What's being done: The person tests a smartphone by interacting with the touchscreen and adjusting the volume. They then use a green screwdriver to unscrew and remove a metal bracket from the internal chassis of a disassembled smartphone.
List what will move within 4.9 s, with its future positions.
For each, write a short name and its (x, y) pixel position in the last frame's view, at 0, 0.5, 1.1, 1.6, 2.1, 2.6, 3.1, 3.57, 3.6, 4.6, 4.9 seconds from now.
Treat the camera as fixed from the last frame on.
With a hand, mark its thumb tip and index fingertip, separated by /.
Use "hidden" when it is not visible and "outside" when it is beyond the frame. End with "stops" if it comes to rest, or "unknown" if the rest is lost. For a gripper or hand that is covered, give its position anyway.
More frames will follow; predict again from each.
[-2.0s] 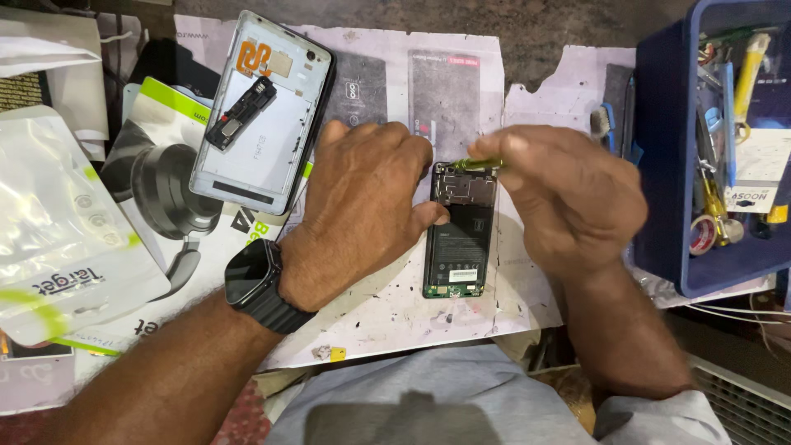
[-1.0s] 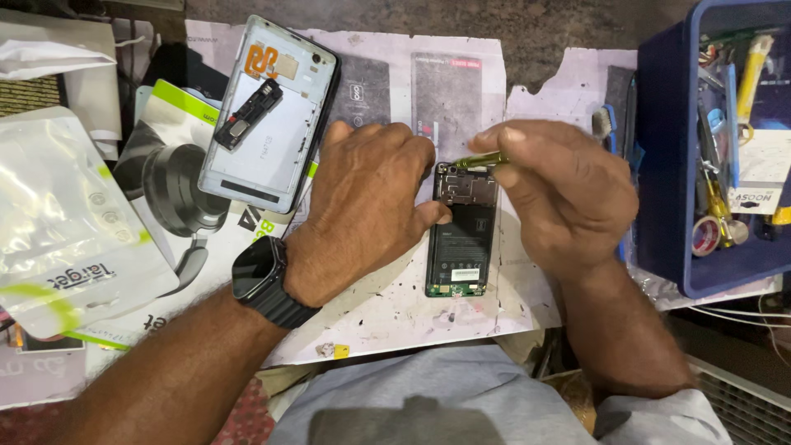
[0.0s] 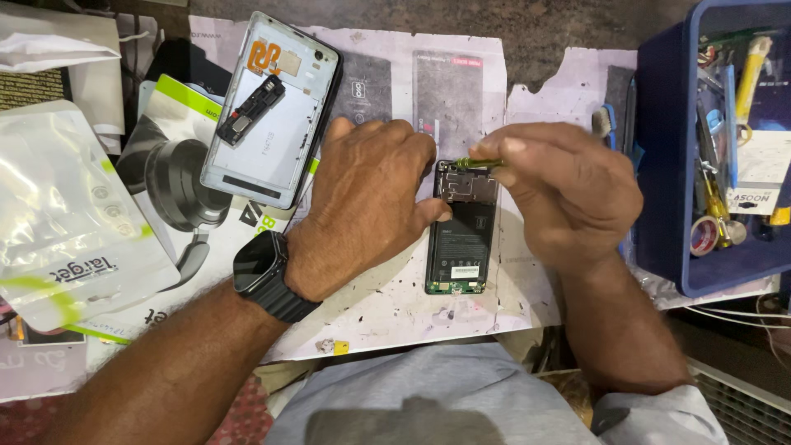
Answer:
green screwdriver: (482, 163) (477, 161) (483, 158) (497, 151) (512, 153) (530, 162) (604, 127) (569, 160) (569, 156) (579, 129) (579, 132)
left hand: (446, 216)/(421, 176) (447, 213)/(421, 176) (445, 213)/(419, 176) (447, 213)/(422, 174) (441, 201)/(422, 174) (420, 178)/(419, 184) (263, 144)/(265, 148) (454, 202)/(446, 151) stops
right hand: (489, 167)/(505, 146) (484, 178)/(497, 153) (494, 165)/(506, 143) (506, 154)/(526, 117) (515, 155)/(554, 117) (551, 152)/(601, 125) (636, 116)/(686, 76) (583, 155)/(653, 137) (582, 146)/(651, 128) (597, 113)/(651, 87) (598, 119)/(651, 91)

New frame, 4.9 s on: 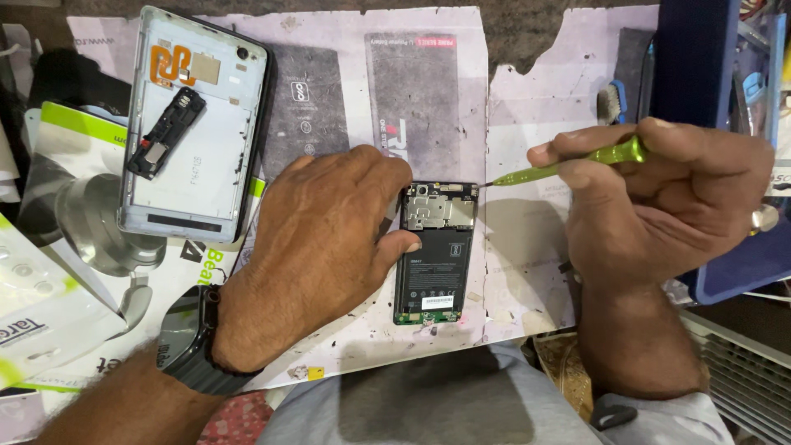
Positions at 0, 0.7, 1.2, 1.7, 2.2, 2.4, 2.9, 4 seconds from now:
green screwdriver: (562, 167) (587, 226) (495, 265) (502, 264) (506, 271) (506, 271) (483, 278) (476, 275)
left hand: (412, 245)/(403, 188) (416, 260)/(396, 200) (415, 273)/(395, 210) (412, 260)/(389, 209) (415, 264)/(389, 211) (416, 265)/(391, 207) (414, 266)/(402, 203) (410, 270)/(413, 194)
right hand: (586, 150)/(654, 122) (632, 220)/(687, 212) (465, 258)/(500, 248) (470, 247)/(494, 244) (468, 246)/(496, 245) (468, 246)/(492, 243) (455, 253)/(467, 259) (450, 250)/(458, 251)

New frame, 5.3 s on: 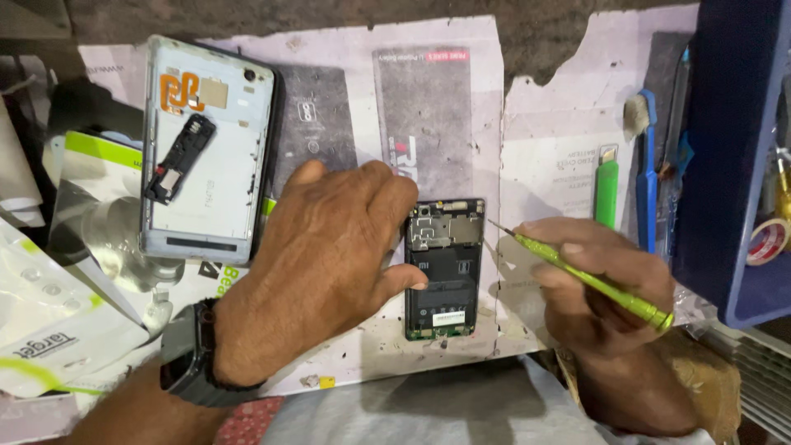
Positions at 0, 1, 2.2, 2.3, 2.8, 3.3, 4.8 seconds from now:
green screwdriver: (581, 274) hidden outside outside outside outside hidden
left hand: (421, 289)/(399, 221) (408, 251)/(395, 211) outside outside outside outside outside
right hand: (543, 273)/(582, 248) (571, 315)/(564, 282) outside outside outside outside outside

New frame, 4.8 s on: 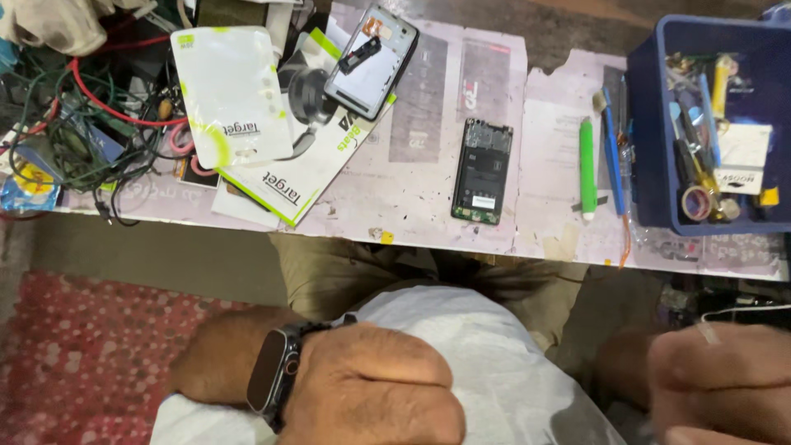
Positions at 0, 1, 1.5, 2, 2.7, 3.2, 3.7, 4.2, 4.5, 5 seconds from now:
green screwdriver: hidden hidden (652, 113) (536, 127) (531, 117) (550, 122) (563, 109) (566, 112) (551, 116) (549, 117)
disassembled black smartphone: (482, 171) (482, 171) (482, 171) (493, 165) stops
left hand: (420, 414)/(419, 425) (542, 411)/(561, 381) (494, 142)/(484, 102) (482, 181)/(481, 98) (481, 179)/(470, 134) (490, 162)/(491, 97) (484, 161)/(489, 103) (483, 158)/(485, 105) stops
right hand: (639, 422)/(635, 400) (737, 245)/(711, 233) (622, 117)/(604, 130) (521, 137)/(523, 109) (511, 152)/(528, 118) (522, 152)/(525, 128) (539, 118)/(537, 118) (560, 123)/(606, 79) (551, 128)/(598, 90) (548, 128)/(596, 90)

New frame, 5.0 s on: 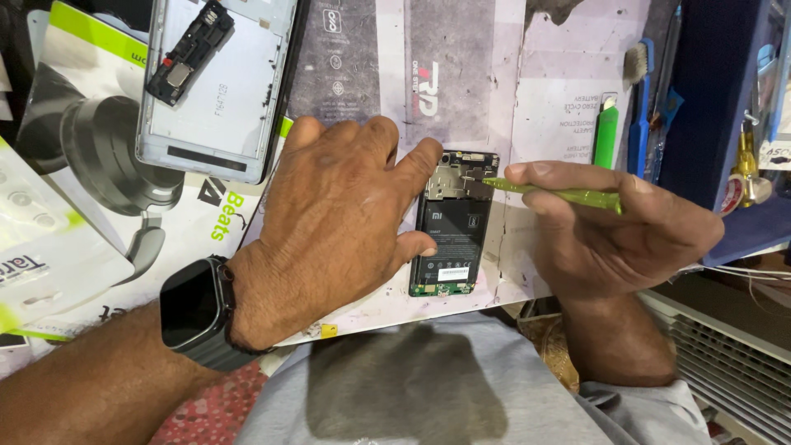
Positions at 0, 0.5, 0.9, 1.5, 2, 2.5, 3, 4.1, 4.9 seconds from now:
green screwdriver: (546, 193) (546, 191) (545, 202) (540, 206) (537, 206) (488, 238) (493, 233) (478, 224) (483, 234)
left hand: (429, 254)/(429, 147) (431, 254)/(430, 146) (430, 257)/(414, 149) (433, 263)/(393, 174) (434, 265)/(390, 176) (428, 264)/(391, 176) (428, 263)/(391, 175) (426, 262)/(388, 174) (422, 268)/(382, 182)
right hand: (542, 200)/(644, 181) (540, 193)/(641, 185) (548, 199)/(645, 179) (545, 200)/(637, 187) (537, 211)/(624, 186) (504, 267)/(534, 259) (506, 262)/(548, 239) (502, 248)/(512, 244) (516, 243)/(524, 242)

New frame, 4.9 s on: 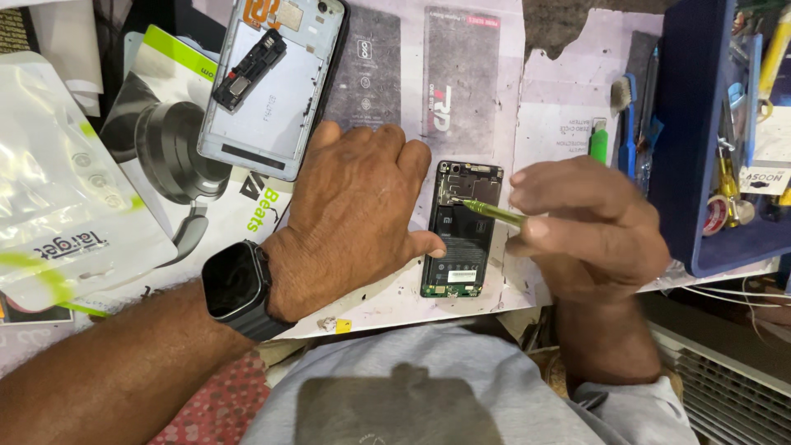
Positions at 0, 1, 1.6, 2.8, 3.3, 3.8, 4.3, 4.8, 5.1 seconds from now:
green screwdriver: (497, 214) (498, 202) (501, 207) (525, 201) (516, 206) (495, 199) (491, 196) (518, 183) (531, 180)
left hand: (439, 257)/(404, 178) (444, 253)/(405, 173) (443, 250)/(407, 172) (452, 245)/(425, 173) (457, 245)/(425, 170) (440, 239)/(408, 165) (437, 239)/(403, 159) (435, 233)/(404, 165) (446, 209)/(433, 180)
right hand: (525, 223)/(533, 215) (535, 231)/(535, 215) (520, 220)/(529, 209) (517, 218)/(537, 202) (527, 214)/(543, 204) (508, 205)/(527, 196) (515, 203)/(529, 196) (537, 177)/(582, 159) (555, 177)/(608, 150)

